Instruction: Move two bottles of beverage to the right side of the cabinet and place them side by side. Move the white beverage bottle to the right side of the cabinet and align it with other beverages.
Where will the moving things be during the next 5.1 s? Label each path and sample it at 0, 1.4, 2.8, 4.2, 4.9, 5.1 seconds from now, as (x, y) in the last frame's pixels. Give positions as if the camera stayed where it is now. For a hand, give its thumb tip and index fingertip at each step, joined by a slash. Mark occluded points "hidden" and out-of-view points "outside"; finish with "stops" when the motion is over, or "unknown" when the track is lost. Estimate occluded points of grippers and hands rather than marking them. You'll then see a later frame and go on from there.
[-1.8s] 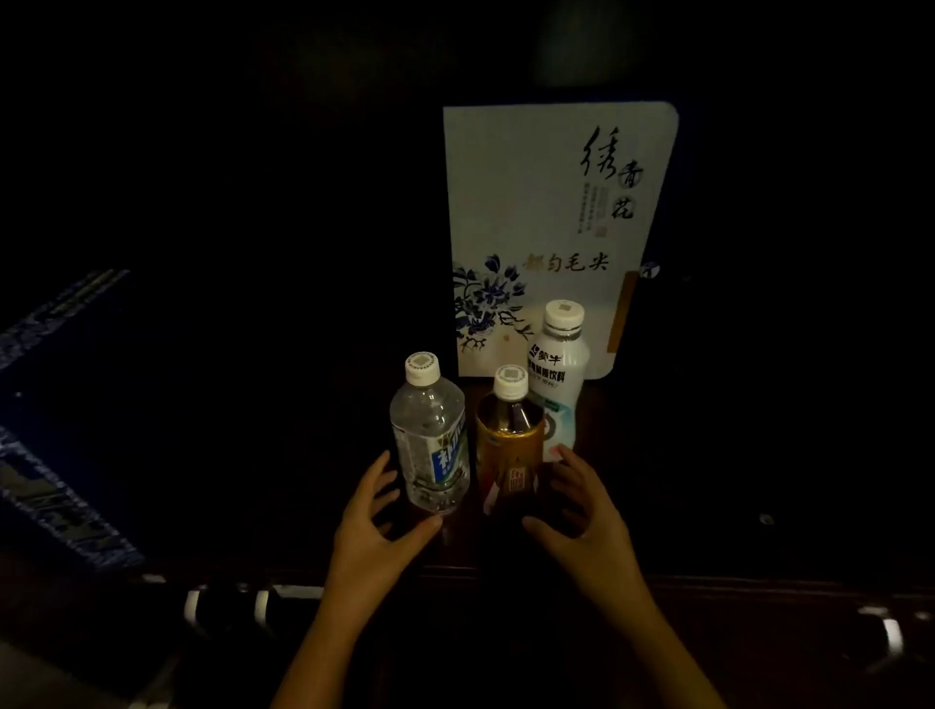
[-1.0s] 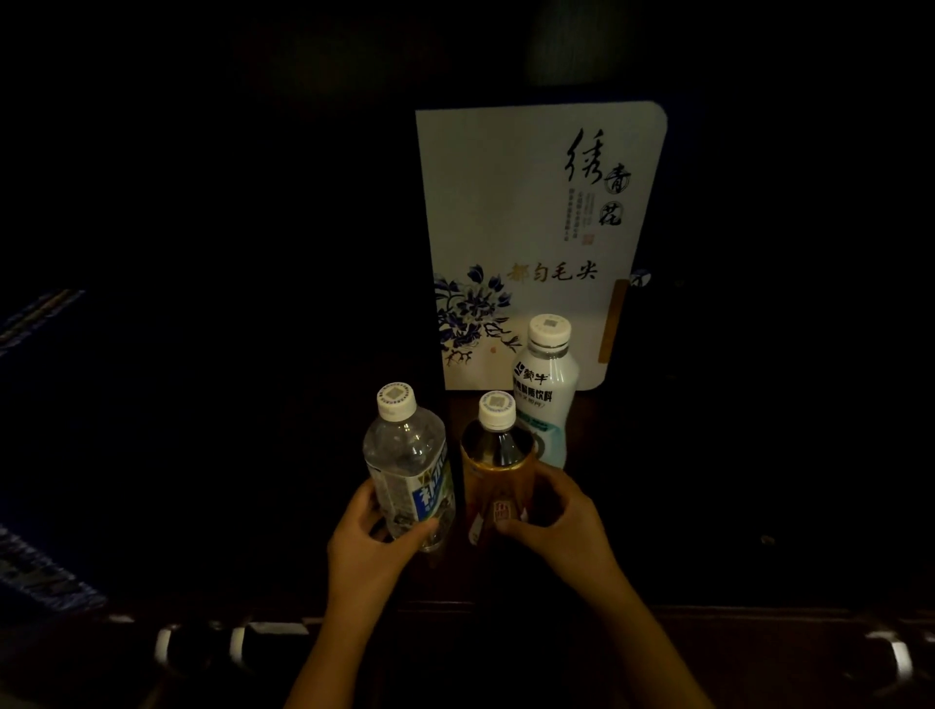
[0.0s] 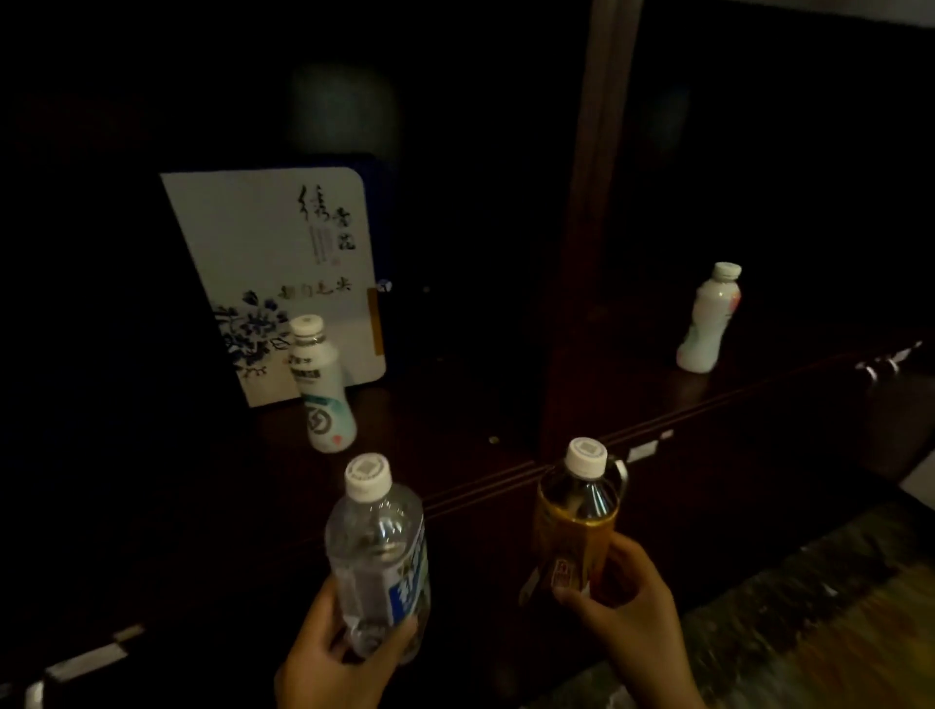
clear bottle with blue label: (378, 563) (655, 338) (621, 340) stops
amber tea bottle: (574, 526) (700, 336) (659, 331) hidden hidden hidden
left hand: (427, 633)/(377, 557) (675, 373)/(636, 346) (641, 366)/(602, 348) (414, 554)/(366, 517) (323, 407)/(286, 372) (323, 398)/(301, 358)
right hand: (549, 608)/(576, 541) (693, 374)/(702, 344) (656, 363)/(661, 336) (494, 497)/(479, 458) (352, 405)/(351, 357) (327, 406)/(326, 359)

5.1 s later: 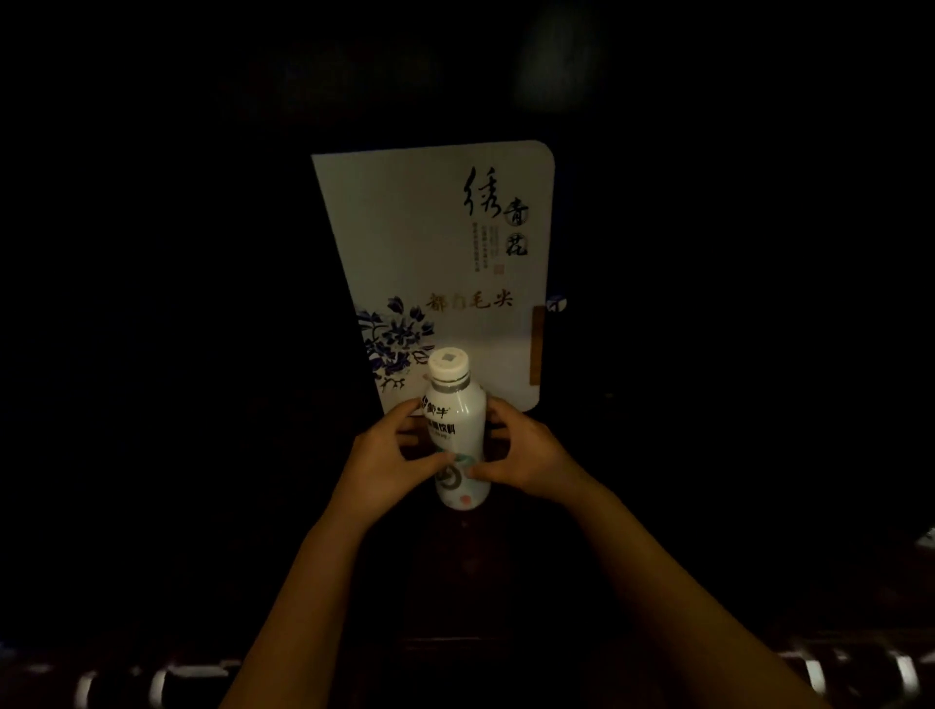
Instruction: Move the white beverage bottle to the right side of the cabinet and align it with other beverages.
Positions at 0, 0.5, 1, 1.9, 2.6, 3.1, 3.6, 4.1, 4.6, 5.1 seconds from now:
white beverage bottle: (456, 430) (479, 451) (633, 538) outside outside outside outside outside stops
left hand: (455, 460)/(437, 399) (477, 475)/(461, 419) (652, 592)/(635, 496) outside outside outside outside outside outside outside
right hand: (458, 470)/(467, 401) (472, 488)/(490, 421) (638, 601)/(665, 501) outside outside outside outside outside outside outside

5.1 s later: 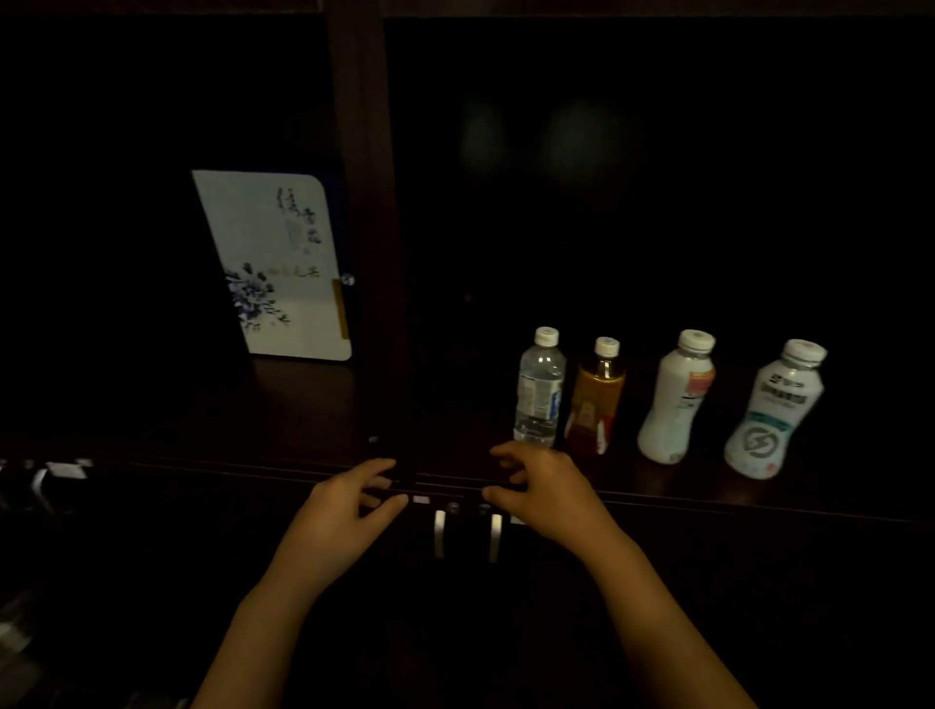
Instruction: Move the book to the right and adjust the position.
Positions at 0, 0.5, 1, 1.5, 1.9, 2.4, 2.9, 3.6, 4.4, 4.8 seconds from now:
white floral book-shaped box: (282, 268) (282, 268) (282, 268) (282, 268) (287, 260) (299, 266) (282, 267) (237, 292) (227, 309) (233, 305)
left hand: (405, 498)/(397, 453) (263, 423)/(258, 393) (235, 385)/(233, 361) (220, 294)/(221, 273) (228, 234)/(211, 226) (251, 243)/(232, 224) (228, 246)/(214, 226) (170, 265)/(152, 238) (154, 284)/(130, 248) (151, 292)/(131, 262)
right hand: (484, 488)/(489, 439) (288, 425)/(295, 387) (285, 386)/(298, 358) (315, 311)/(348, 288) (328, 265)/(372, 244) (341, 269)/(381, 258) (327, 272)/(371, 263) (287, 298)/(320, 283) (286, 313)/(327, 293) (287, 321)/(324, 307)

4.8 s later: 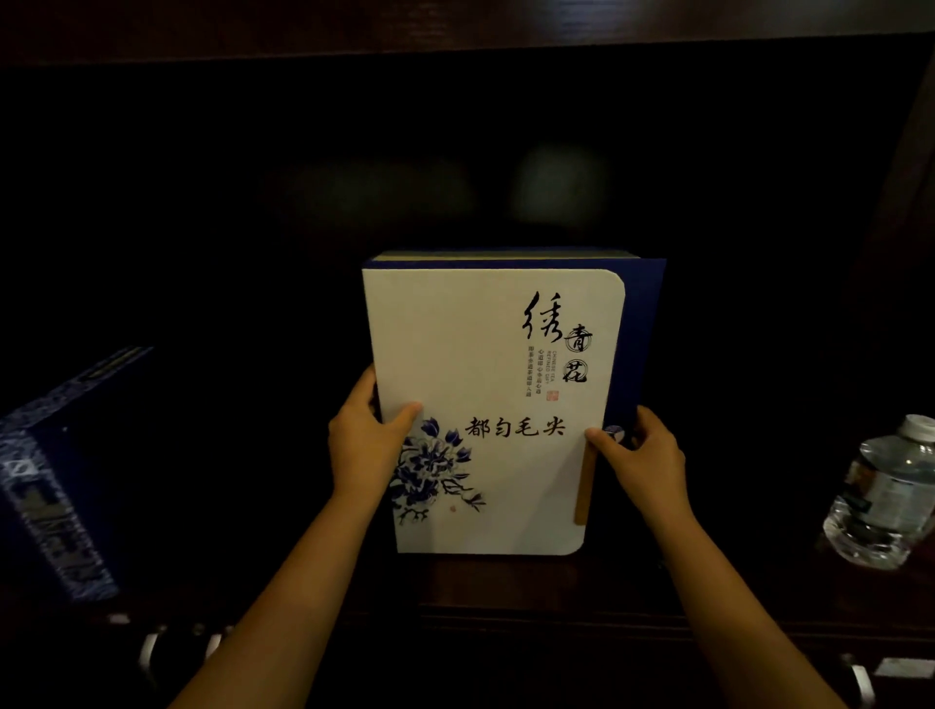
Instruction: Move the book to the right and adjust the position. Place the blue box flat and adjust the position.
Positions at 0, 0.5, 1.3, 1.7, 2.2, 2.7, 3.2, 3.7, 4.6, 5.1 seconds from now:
white floral book-shaped box: (498, 406) (511, 410) (531, 416) stops
blue patterned box: (88, 468) (88, 468) (88, 468) (89, 466) (129, 464) (165, 446) (194, 424) (205, 425) (168, 446) (156, 445)
left hand: (417, 401)/(383, 361) (384, 423)/(346, 367) (99, 401)/(109, 332) (45, 402)/(77, 373) (65, 405)/(110, 378) (149, 454)/(178, 377) (139, 383)/(148, 328) (150, 407)/(145, 345) (124, 440)/(107, 373) (122, 445)/(105, 377)
right hand: (587, 427)/(618, 403) (588, 435)/(646, 396) (148, 425)/(188, 344) (27, 443)/(38, 390) (122, 427)/(103, 401) (105, 448)/(182, 380) (225, 431)/(220, 371) (262, 429)/(273, 365) (281, 436)/(299, 379) (286, 438)/(302, 379)

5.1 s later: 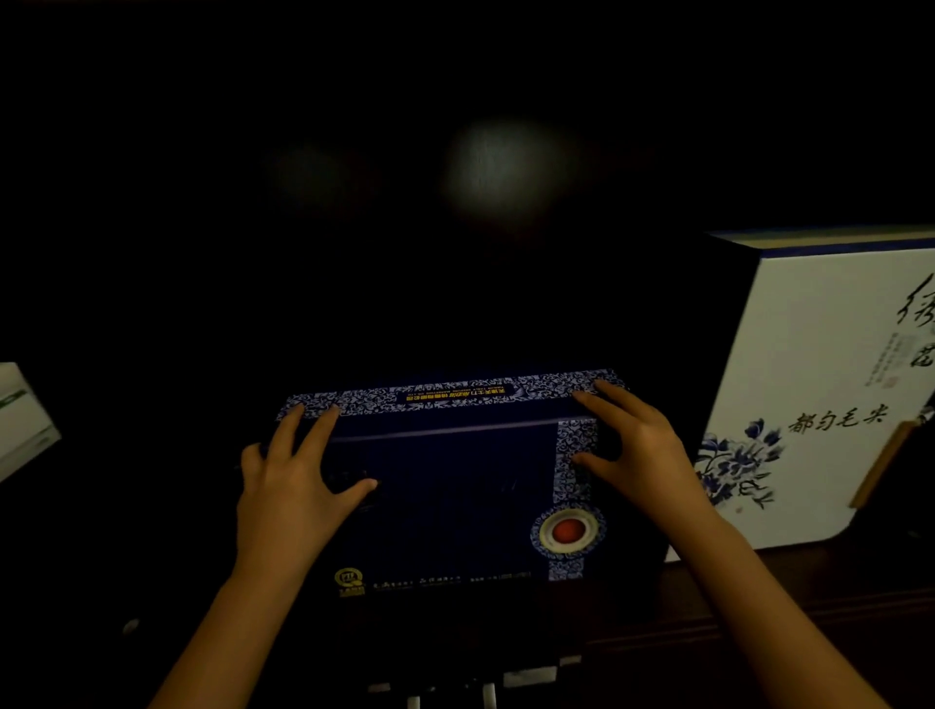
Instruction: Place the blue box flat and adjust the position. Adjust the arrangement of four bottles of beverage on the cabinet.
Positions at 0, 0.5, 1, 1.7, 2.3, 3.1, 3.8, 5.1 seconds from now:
blue patterned box: (453, 487) (451, 492) (476, 521) hidden hidden hidden hidden hidden
left hand: (369, 490)/(330, 411) (379, 484)/(333, 408) (655, 535)/(613, 436) outside outside outside outside outside
right hand: (575, 458)/(578, 390) (589, 461)/(595, 390) (821, 555)/(812, 490) outside outside outside outside outside

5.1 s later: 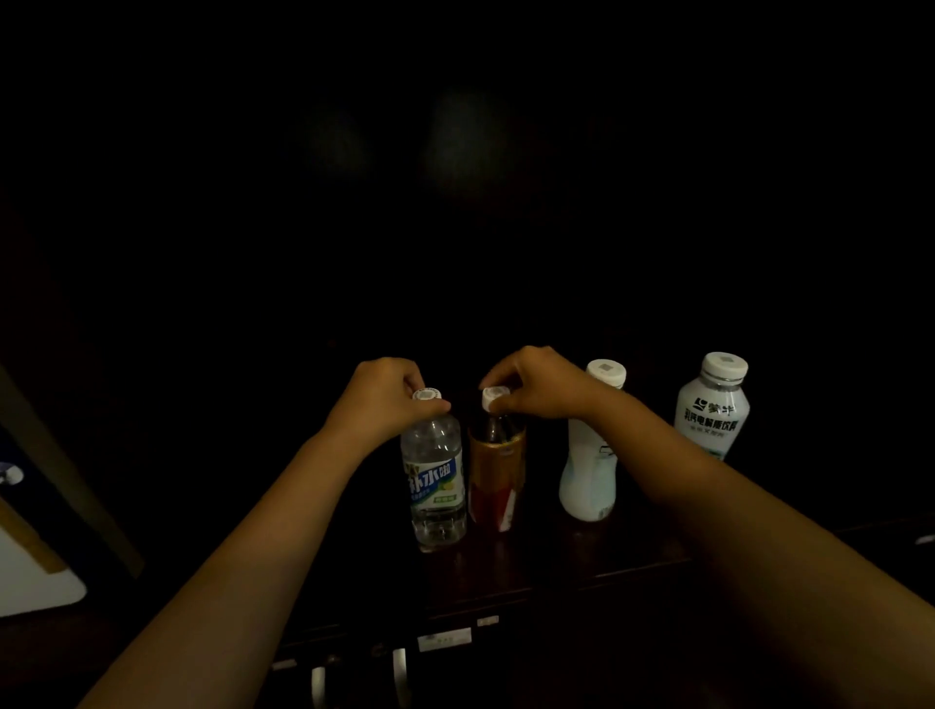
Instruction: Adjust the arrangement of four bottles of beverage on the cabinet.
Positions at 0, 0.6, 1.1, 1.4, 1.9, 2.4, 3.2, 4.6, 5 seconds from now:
white beverage bottle: (707, 424) (707, 424) (707, 424) (707, 424) (707, 424) (695, 441) (626, 441) (597, 439) (595, 440)
white beverage bottle: (593, 446) (593, 446) (593, 446) (593, 446) (593, 446) (593, 446) (572, 446) (548, 446) (549, 446)
left hand: (446, 403)/(423, 397) (434, 419)/(438, 389) (431, 412)/(434, 385) (431, 414)/(435, 387) (440, 406)/(442, 375) (605, 377)/(615, 324) (604, 383)/(580, 362) (556, 389)/(549, 359) (551, 390)/(551, 360)
right hand: (491, 403)/(483, 387) (501, 406)/(489, 384) (487, 412)/(481, 391) (486, 416)/(480, 393) (499, 409)/(492, 370) (705, 365)/(701, 340) (648, 382)/(637, 354) (611, 384)/(602, 356) (609, 385)/(596, 357)

